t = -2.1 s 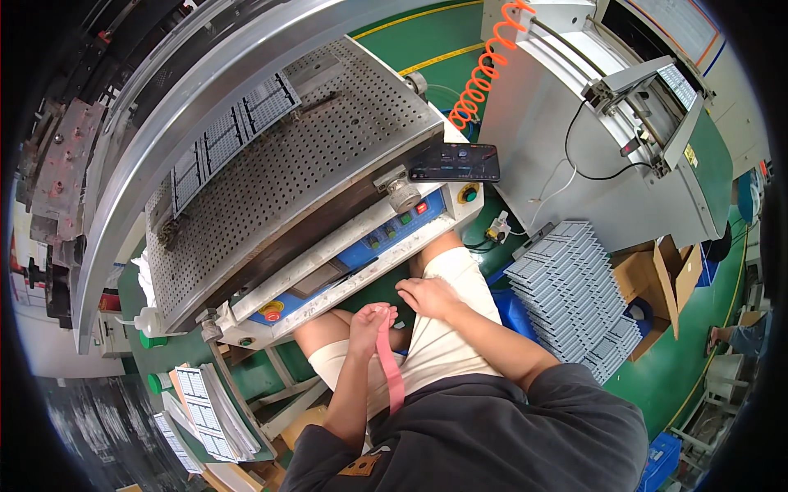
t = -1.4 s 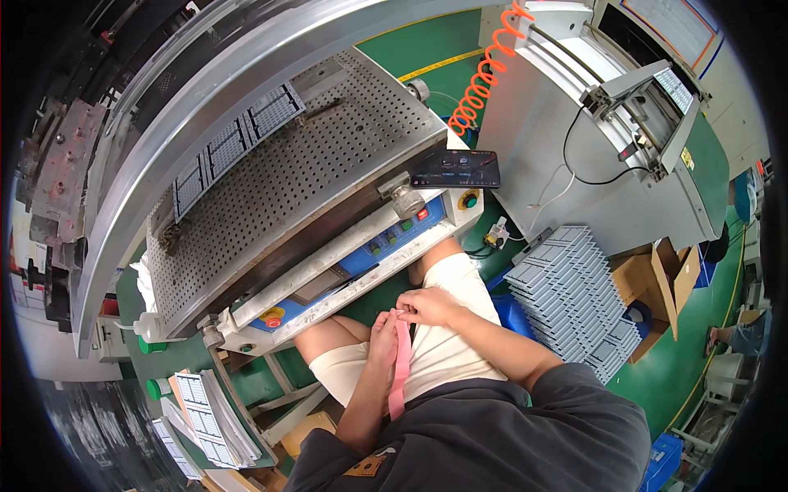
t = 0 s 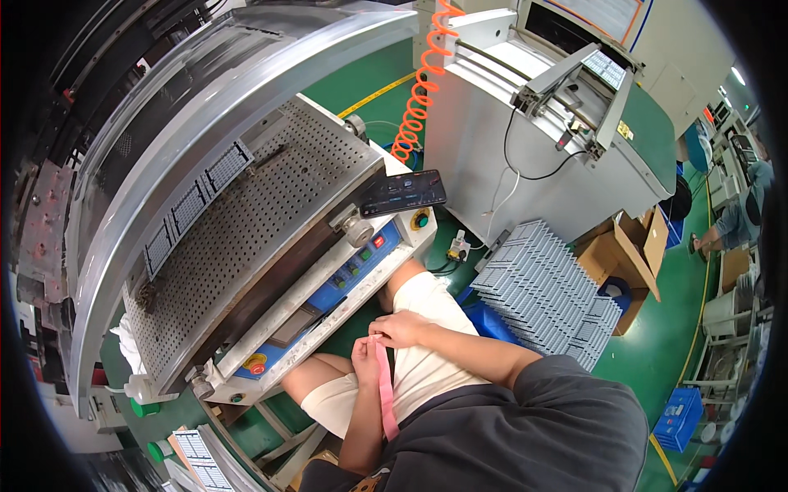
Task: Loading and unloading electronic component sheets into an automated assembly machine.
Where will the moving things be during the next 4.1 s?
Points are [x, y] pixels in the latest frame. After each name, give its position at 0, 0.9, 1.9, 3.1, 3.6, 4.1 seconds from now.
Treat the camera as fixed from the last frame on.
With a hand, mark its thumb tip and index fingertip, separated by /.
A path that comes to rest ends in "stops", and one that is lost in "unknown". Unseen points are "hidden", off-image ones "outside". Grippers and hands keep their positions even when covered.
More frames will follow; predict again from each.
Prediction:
right hand: [379, 341]/[381, 334] [375, 339]/[378, 334] [384, 328]/[382, 323] [378, 337]/[381, 332] [381, 340]/[378, 331] [400, 270]/[397, 246]

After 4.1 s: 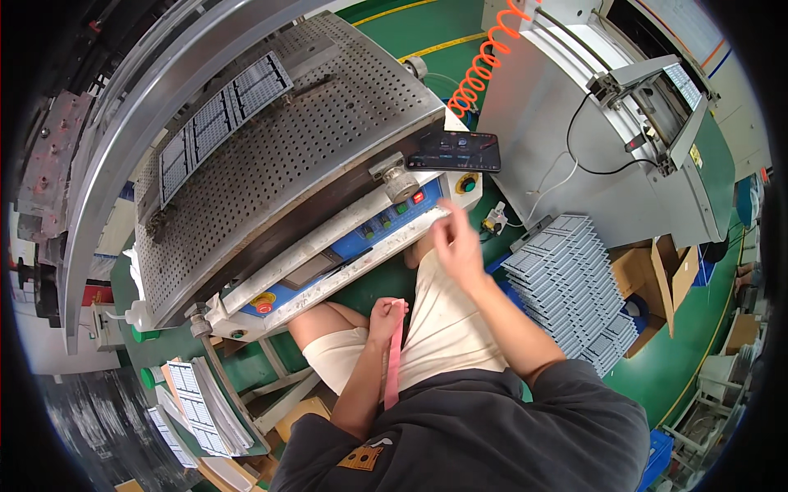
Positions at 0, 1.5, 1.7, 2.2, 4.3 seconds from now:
left hand: [399, 302]/[399, 298] [409, 309]/[410, 305] stops
right hand: [435, 232]/[437, 207] [429, 196]/[429, 163] [431, 219]/[430, 191] [420, 272]/[419, 268] [419, 266]/[417, 263]

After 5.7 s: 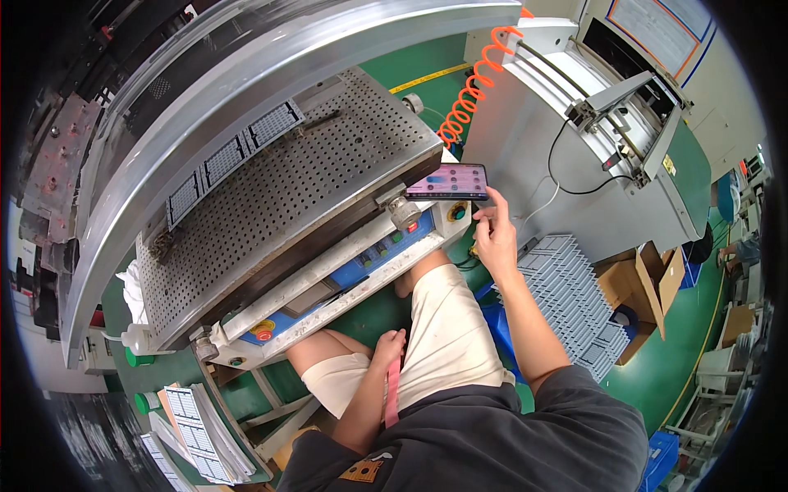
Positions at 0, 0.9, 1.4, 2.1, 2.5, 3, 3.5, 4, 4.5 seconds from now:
right hand: [485, 220]/[492, 189] [481, 214]/[490, 184] [476, 212]/[481, 179] [480, 196]/[486, 172] [492, 191]/[501, 170] [421, 225]/[418, 195] [418, 295]/[414, 285] [419, 294]/[415, 286] [452, 227]/[464, 192]

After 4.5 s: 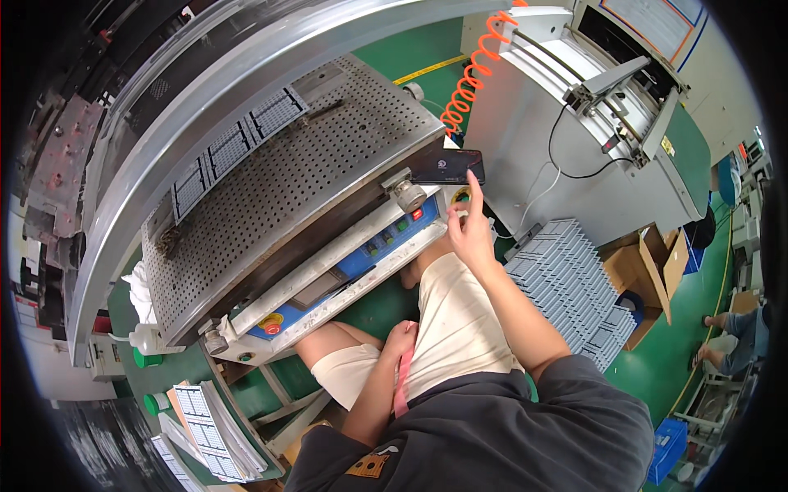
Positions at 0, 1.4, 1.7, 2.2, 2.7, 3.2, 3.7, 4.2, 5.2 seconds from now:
pink strip: [403, 374] [399, 378] [398, 379] [398, 378] [394, 377] [382, 366] [415, 371] stops
white component sheet with black grids: [611, 337] [611, 337] [611, 337] [611, 337] [611, 337] [607, 343] [601, 342] [645, 351] [523, 273]
left hand: [414, 324]/[415, 326] [415, 328]/[417, 331] [414, 329]/[414, 331] [413, 331]/[414, 332] [406, 325]/[406, 323] [397, 315]/[400, 312] [455, 232]/[455, 206] [457, 202]/[444, 170] [470, 320]/[489, 298]
right hand: [456, 213]/[468, 179] [448, 227]/[470, 201] [455, 204]/[463, 176] [474, 205]/[483, 173] [505, 240]/[509, 214] [606, 343]/[612, 349] [599, 337]/[598, 345] [664, 366]/[661, 373] [566, 310]/[545, 300]

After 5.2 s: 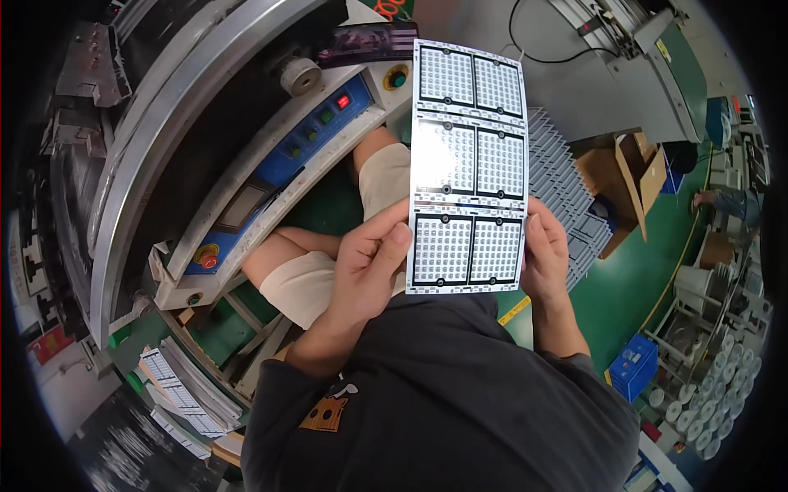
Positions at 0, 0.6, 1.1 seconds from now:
white component sheet with black grids: [468, 162] [477, 183] [618, 23]
left hand: [403, 228]/[429, 196] [422, 228]/[440, 207] [350, 218]/[351, 215]
right hand: [534, 214]/[507, 199] [521, 254]/[494, 255] [652, 113]/[634, 96]

